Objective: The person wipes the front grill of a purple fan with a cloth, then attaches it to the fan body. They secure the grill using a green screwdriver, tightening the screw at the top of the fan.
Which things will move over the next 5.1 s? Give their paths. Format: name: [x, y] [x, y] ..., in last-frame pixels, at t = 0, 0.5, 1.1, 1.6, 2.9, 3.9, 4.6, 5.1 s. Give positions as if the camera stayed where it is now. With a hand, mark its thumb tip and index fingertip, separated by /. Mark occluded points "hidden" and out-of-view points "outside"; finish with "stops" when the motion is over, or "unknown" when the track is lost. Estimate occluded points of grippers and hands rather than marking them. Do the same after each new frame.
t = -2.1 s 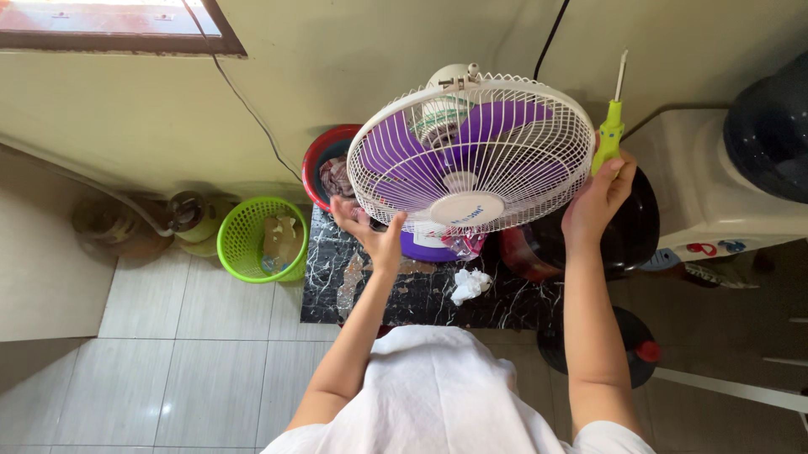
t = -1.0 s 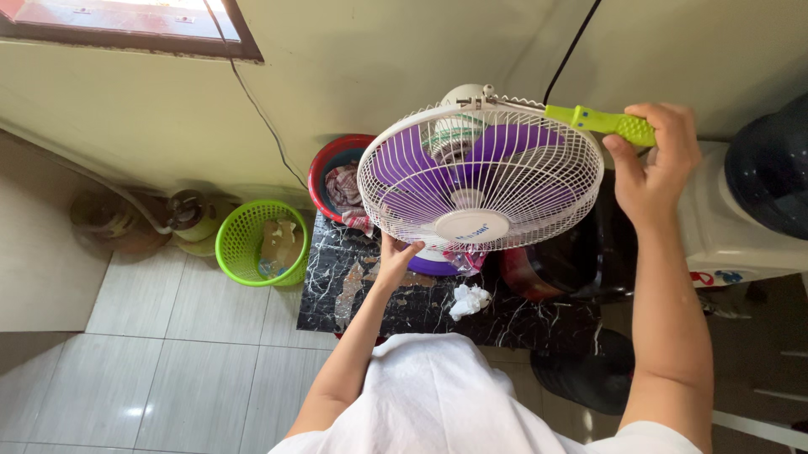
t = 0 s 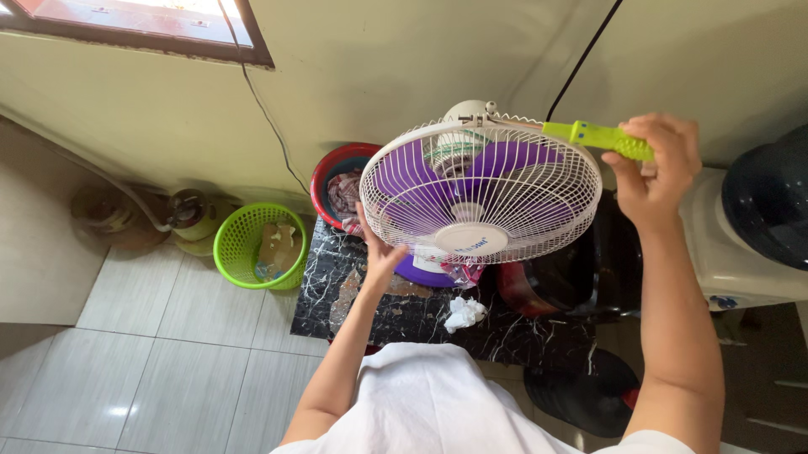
green screwdriver: [582, 132] [568, 132] [574, 128] [568, 133] [399, 300] [363, 280] [313, 208] [292, 247]
crumpled white wipe: [463, 314] [463, 314] [463, 314] [463, 314] [463, 314] [443, 280] [378, 315] [376, 275]
pink and white cloth: [463, 274] [463, 274] [463, 274] [463, 274] [463, 274] hidden [338, 205] [360, 161]
left hand: [407, 243]/[360, 201] [425, 216]/[388, 138] [424, 217]/[390, 140] [426, 211]/[391, 136] [403, 290]/[409, 294] [369, 288]/[368, 287] [330, 222]/[322, 217] [305, 265]/[306, 249]
right hand: [600, 155]/[628, 128] [602, 129]/[606, 124] [599, 149]/[631, 122] [605, 126]/[608, 152] [417, 318]/[421, 309] [444, 289]/[444, 266] [385, 323]/[373, 314] [377, 276]/[376, 260]

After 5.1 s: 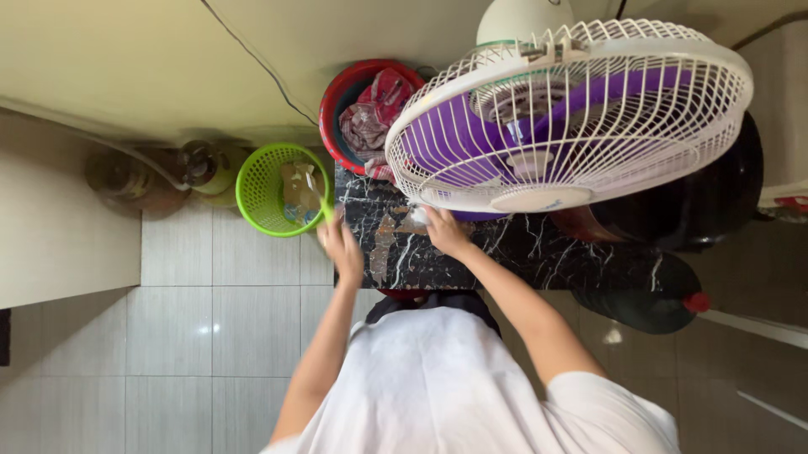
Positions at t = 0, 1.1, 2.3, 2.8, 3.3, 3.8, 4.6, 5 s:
purple and white table fan: [555, 126] [555, 126] [555, 126] [555, 126] [546, 102] [553, 100] [559, 141] [576, 172]
green screwdriver: [324, 207] [359, 257] [390, 228] [424, 213] [427, 222] stops
crumpled white wipe: [419, 214] [440, 231] [300, 192] stops
left hand: [344, 226]/[340, 208] [371, 271]/[373, 256] [403, 250]/[403, 231] [482, 202]/[461, 168] [429, 179]/[417, 156] [407, 162]/[419, 134] [423, 213]/[418, 171] [425, 234]/[389, 187]
right hand: [424, 221]/[419, 202] [446, 240]/[447, 232] [453, 254]/[452, 247] [523, 256]/[523, 250] [625, 186]/[582, 166] [670, 162]/[609, 128] [662, 187]/[601, 156] [715, 253]/[759, 202]

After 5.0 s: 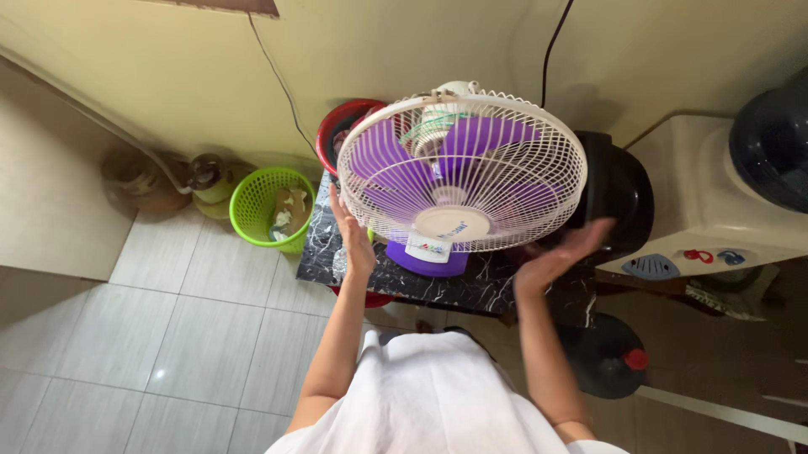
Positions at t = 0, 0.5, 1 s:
purple and white table fan: [457, 174] [460, 191] [468, 192]
left hand: [350, 218]/[334, 186] [354, 208]/[341, 168] [340, 207]/[342, 172]
right hand: [566, 258]/[602, 225] [428, 290]/[435, 227] [384, 246]/[380, 217]

